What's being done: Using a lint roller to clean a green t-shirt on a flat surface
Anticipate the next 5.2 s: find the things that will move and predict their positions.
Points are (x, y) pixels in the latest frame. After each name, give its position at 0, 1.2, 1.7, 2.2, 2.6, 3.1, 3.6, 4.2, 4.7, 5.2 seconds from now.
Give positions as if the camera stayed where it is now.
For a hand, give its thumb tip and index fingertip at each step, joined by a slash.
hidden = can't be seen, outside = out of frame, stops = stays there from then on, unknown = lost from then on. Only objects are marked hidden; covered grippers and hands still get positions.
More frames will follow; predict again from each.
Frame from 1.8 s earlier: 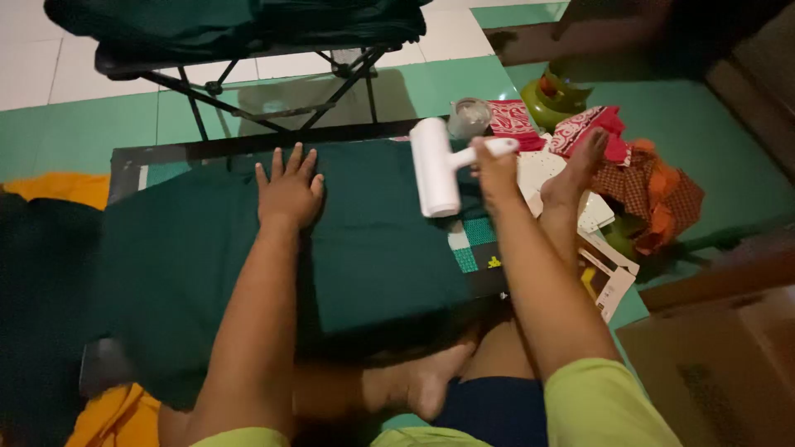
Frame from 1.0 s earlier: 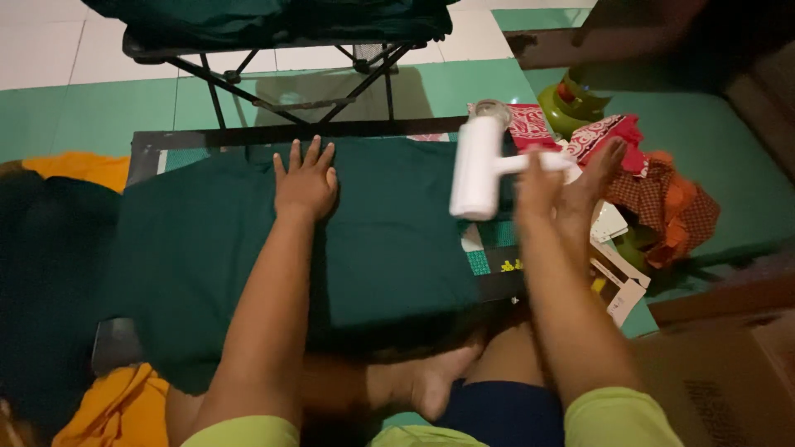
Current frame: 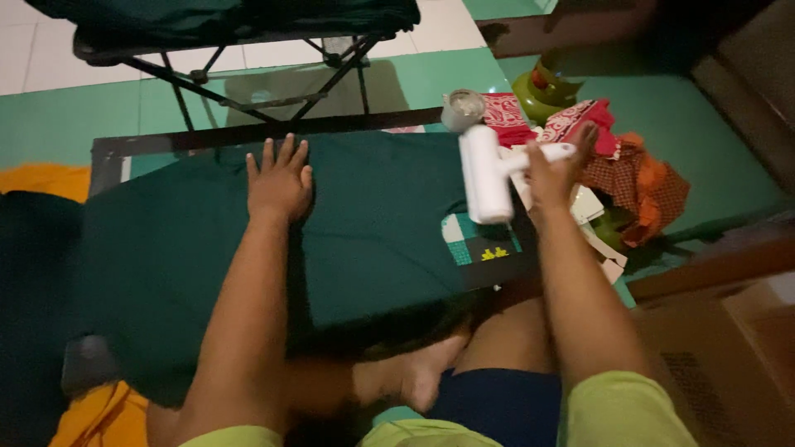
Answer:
white lint roller: (494, 171) (337, 165) (476, 165) (422, 167) (497, 167) (366, 219) (401, 221) (366, 245) (443, 236) (354, 270)
left hand: (308, 168)/(304, 146) (306, 162)/(308, 140) (307, 162)/(307, 140) (310, 161)/(309, 140) (308, 161)/(307, 140) (285, 174)/(285, 154) (297, 229)/(289, 203) (305, 219)/(306, 198) (304, 212)/(306, 187) (304, 214)/(307, 188)
right hand: (532, 144)/(590, 123) (361, 137)/(363, 142) (503, 141)/(512, 145) (454, 140)/(453, 143) (526, 140)/(586, 118) (402, 191)/(403, 192) (426, 195)/(428, 195) (402, 220)/(400, 217) (473, 210)/(474, 210) (377, 238)/(378, 239)

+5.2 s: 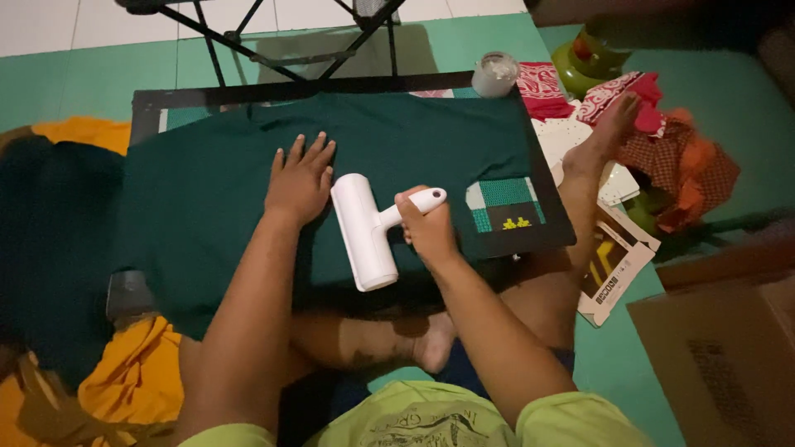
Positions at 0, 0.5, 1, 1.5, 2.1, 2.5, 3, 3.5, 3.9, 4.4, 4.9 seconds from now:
white lint roller: (374, 228) (504, 206) (537, 177) (502, 136) (498, 123) (498, 131) (564, 135) (576, 66) (573, 61) (381, 154) (342, 191)
dark green t-shirt: (317, 202) (317, 202) (328, 200) (332, 197) (339, 189) (339, 191) (340, 193) (341, 183) (345, 187) (326, 191) (326, 191)
left hand: (328, 171)/(332, 146) (329, 170)/(332, 146) (294, 194)/(267, 156) (253, 154)/(253, 158) (243, 114)/(244, 117) (253, 125)/(239, 113) (269, 135)/(257, 121) (268, 131)/(258, 114) (263, 116)/(259, 115) (320, 153)/(312, 132) (307, 161)/(303, 142)
right hand: (399, 198)/(399, 200) (539, 182)/(543, 181) (473, 182)/(468, 177) (446, 128)/(448, 135) (450, 126)/(446, 121) (441, 133)/(442, 131) (511, 119)/(511, 108) (521, 50)/(518, 50) (521, 42)/(515, 41) (416, 98)/(417, 99) (359, 151)/(353, 163)

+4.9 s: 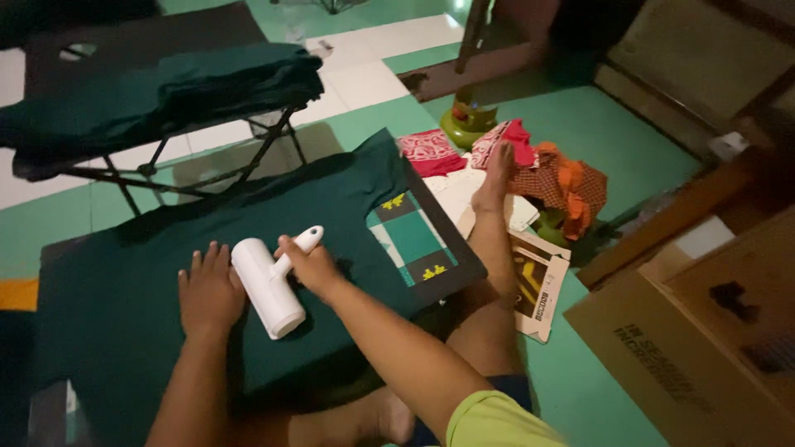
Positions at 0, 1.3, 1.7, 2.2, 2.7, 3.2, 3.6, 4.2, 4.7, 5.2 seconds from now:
white lint roller: (273, 282) (307, 260) (350, 245) (300, 268) (325, 255) (332, 257) (307, 264) (355, 247) (303, 268) (354, 247)
left hand: (233, 264)/(227, 247) (252, 271)/(245, 254) stops
right hand: (280, 242)/(278, 254) (316, 229)/(317, 234) (363, 214)/(358, 220) (312, 236)/(310, 243) (342, 221)/(337, 228) (345, 226)/(343, 232) (327, 229)/(322, 237) (369, 216)/(367, 221) (316, 237)/(316, 241) (369, 214)/(366, 219)

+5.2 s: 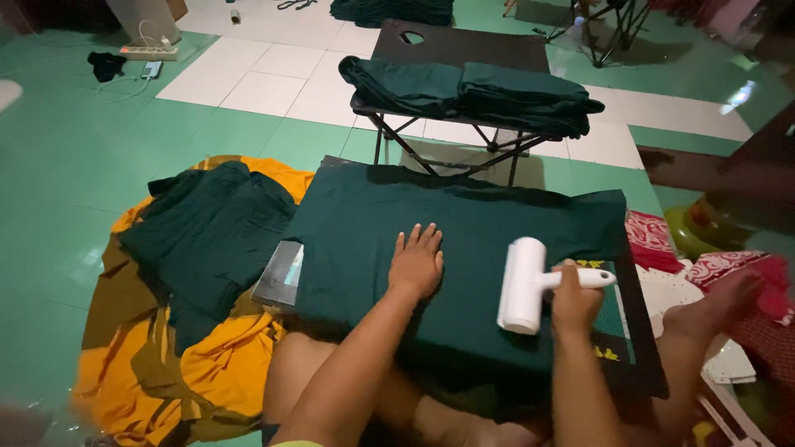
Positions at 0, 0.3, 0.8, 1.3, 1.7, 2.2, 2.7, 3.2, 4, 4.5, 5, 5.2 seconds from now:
white lint roller: (530, 284) (474, 279) (548, 290) (492, 286) (538, 289) (499, 288) (532, 287) (526, 291) (502, 286) (516, 281) (528, 290) (559, 298)
right hand: (564, 264)/(558, 268) (500, 258)/(494, 261) (578, 270)/(573, 273) (518, 266)/(513, 268) (574, 271)/(567, 274) (525, 266)/(522, 269) (572, 264)/(562, 272) (556, 271)/(551, 276) (528, 266)/(525, 268) (554, 263)/(545, 266) (558, 273)/(552, 275) (594, 281)/(586, 286)

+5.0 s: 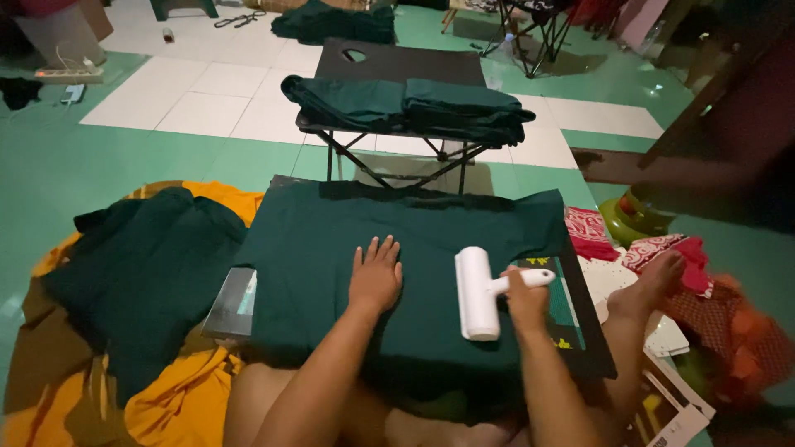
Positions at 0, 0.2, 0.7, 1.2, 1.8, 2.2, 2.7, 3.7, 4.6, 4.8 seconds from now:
white lint roller: (484, 291) (513, 295) (444, 290) (516, 293) (506, 294) (461, 280) (515, 296) (500, 288) (471, 284) (449, 290)
right hand: (510, 271)/(505, 274) (542, 276)/(536, 281) (465, 267)/(461, 269) (546, 271)/(539, 274) (533, 276)/(530, 280) (492, 261)/(489, 260) (540, 277)/(538, 279) (536, 270)/(531, 273) (499, 265)/(496, 268) (466, 269)/(467, 269)

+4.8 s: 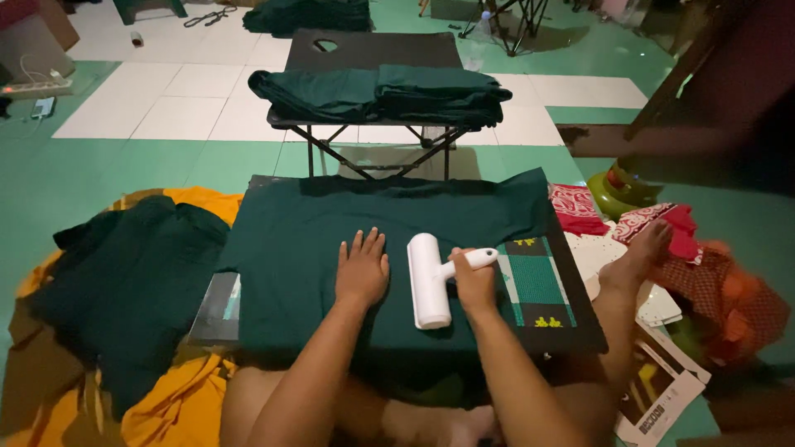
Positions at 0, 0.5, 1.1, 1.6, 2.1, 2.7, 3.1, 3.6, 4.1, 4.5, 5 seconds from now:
white lint roller: (436, 278) (491, 278) (499, 282) (431, 277) (508, 281) (486, 289) (452, 279) (510, 289) (445, 285) (522, 285) (546, 276)
left hand: (384, 257)/(381, 239) (383, 257)/(382, 239) (384, 257)/(381, 239) (382, 256)/(381, 237) (383, 255)/(381, 238) (384, 256)/(381, 239) (383, 257)/(381, 238) (385, 257)/(382, 238) (384, 257)/(382, 238) (384, 257)/(381, 237) (320, 277)/(304, 265)
right hand: (452, 255)/(453, 255) (515, 256)/(512, 259) (522, 261)/(520, 262) (450, 255)/(447, 255) (537, 259)/(535, 262) (511, 269)/(509, 267) (480, 259)/(480, 259) (538, 271)/(537, 272) (465, 264)/(464, 263) (551, 263)/(550, 267) (501, 267)/(492, 268)

